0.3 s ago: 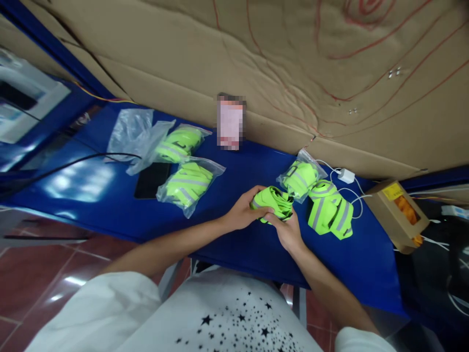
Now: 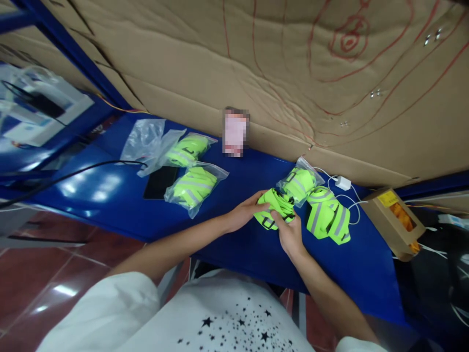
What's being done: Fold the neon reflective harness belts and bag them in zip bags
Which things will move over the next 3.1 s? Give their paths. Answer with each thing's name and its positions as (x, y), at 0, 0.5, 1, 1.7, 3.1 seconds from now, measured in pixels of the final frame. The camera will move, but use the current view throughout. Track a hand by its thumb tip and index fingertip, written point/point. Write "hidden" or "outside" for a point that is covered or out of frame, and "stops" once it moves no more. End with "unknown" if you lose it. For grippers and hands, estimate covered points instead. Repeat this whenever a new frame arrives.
folded neon reflective harness belt: (275, 209) (267, 210) (277, 205) (294, 199) (281, 210)
empty clear zip bag: (163, 151) (163, 152) (171, 152) (232, 209) (238, 218)
left hand: (272, 206)/(277, 192) (188, 147)/(184, 141) (190, 153)/(189, 154) (257, 225)/(264, 191) (268, 235)/(277, 204)
right hand: (272, 212)/(274, 202) (267, 214)/(269, 204) (273, 211)/(276, 202) (290, 206)/(294, 199) (284, 218)/(270, 208)

